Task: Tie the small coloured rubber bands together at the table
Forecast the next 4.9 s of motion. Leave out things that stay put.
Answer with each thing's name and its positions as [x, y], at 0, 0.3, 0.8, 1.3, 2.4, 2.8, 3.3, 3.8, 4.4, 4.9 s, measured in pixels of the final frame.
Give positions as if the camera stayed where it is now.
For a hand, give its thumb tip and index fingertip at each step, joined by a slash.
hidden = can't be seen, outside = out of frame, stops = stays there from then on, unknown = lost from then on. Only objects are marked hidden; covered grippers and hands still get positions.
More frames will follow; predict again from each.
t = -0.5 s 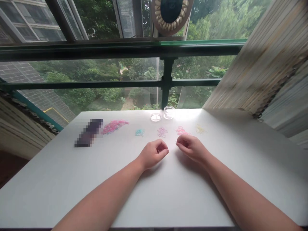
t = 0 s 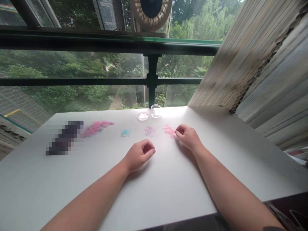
left hand: [154, 151]/[153, 152] [154, 151]/[153, 153] [154, 151]/[153, 152] [154, 152]/[153, 152] [154, 152]/[153, 153] [154, 152]/[153, 153] [154, 152]/[153, 153] [153, 153]/[153, 154] [93, 142]/[93, 140] [90, 140]/[89, 136]
right hand: [177, 133]/[176, 134] [178, 133]/[176, 134] [178, 134]/[175, 134] [177, 131]/[173, 131] [184, 138]/[182, 139] [181, 136]/[179, 137] [184, 130]/[182, 131] [164, 148]/[164, 149] [162, 148]/[165, 151] [161, 148]/[164, 152]

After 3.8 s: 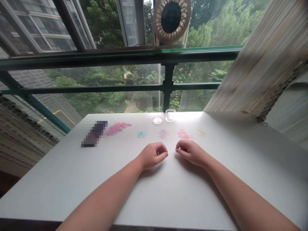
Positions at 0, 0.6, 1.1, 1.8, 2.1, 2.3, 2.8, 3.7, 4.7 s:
small light blue rubber band: hidden hidden hidden hidden hidden hidden hidden [126, 135] [175, 145]
left hand: [167, 155]/[167, 156] [115, 140]/[114, 138] [112, 138]/[111, 134] [110, 137]/[113, 134] [111, 137]/[112, 135] [110, 137]/[111, 136] [107, 136]/[107, 136] [123, 135]/[124, 133] [175, 147]/[177, 146]

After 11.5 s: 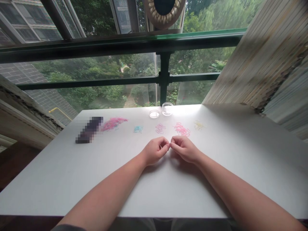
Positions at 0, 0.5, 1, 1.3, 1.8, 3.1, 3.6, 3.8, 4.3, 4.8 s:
small light blue rubber band: [170, 144] [169, 144] [168, 140] [169, 141] [169, 141] [138, 127] [136, 127] [137, 127] hidden hidden
left hand: [170, 146]/[168, 149] [168, 144]/[167, 146] [167, 142]/[167, 145] [168, 142]/[167, 145] [169, 143]/[167, 146] [136, 127]/[137, 127] [135, 128]/[136, 127] [135, 129]/[136, 127] [129, 126]/[131, 124] [109, 134]/[110, 129]
right hand: [170, 145]/[177, 149] [171, 146]/[177, 149] [172, 143]/[169, 141] [171, 143]/[172, 144] [171, 144]/[170, 143] [172, 143]/[172, 144] [172, 143]/[172, 145] stops

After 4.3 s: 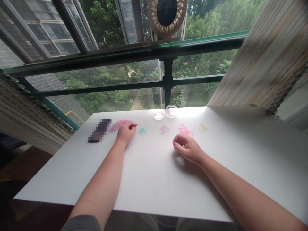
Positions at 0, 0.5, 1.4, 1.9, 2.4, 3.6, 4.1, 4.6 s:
left hand: [135, 128]/[137, 126] [116, 135]/[117, 130] [123, 130]/[124, 131] [162, 142]/[162, 145] [164, 144]/[164, 147] [166, 147]/[166, 146] [163, 147]/[164, 148] [164, 147]/[164, 149]
right hand: [175, 145]/[175, 147] [174, 147]/[175, 149] [173, 148]/[174, 150] [170, 148]/[168, 143] [170, 147]/[169, 146] [170, 146]/[171, 150] [170, 146]/[171, 150] [168, 150]/[168, 149]

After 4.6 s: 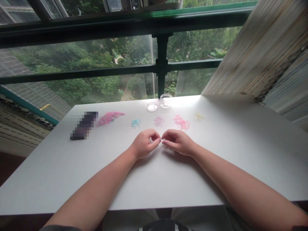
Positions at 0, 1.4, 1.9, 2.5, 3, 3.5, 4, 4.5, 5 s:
small light blue rubber band: [161, 140] [150, 133] [131, 124] [132, 124] [132, 124] hidden hidden hidden hidden
left hand: [159, 140]/[160, 142] [147, 134]/[148, 135] [130, 125]/[131, 125] [131, 126]/[132, 125] [131, 126]/[131, 124] [120, 122]/[123, 120] [107, 125]/[109, 122] [113, 123]/[113, 120] [110, 121]/[111, 121]
right hand: [164, 143]/[164, 142] [171, 139]/[172, 142] [170, 140]/[170, 143] stops

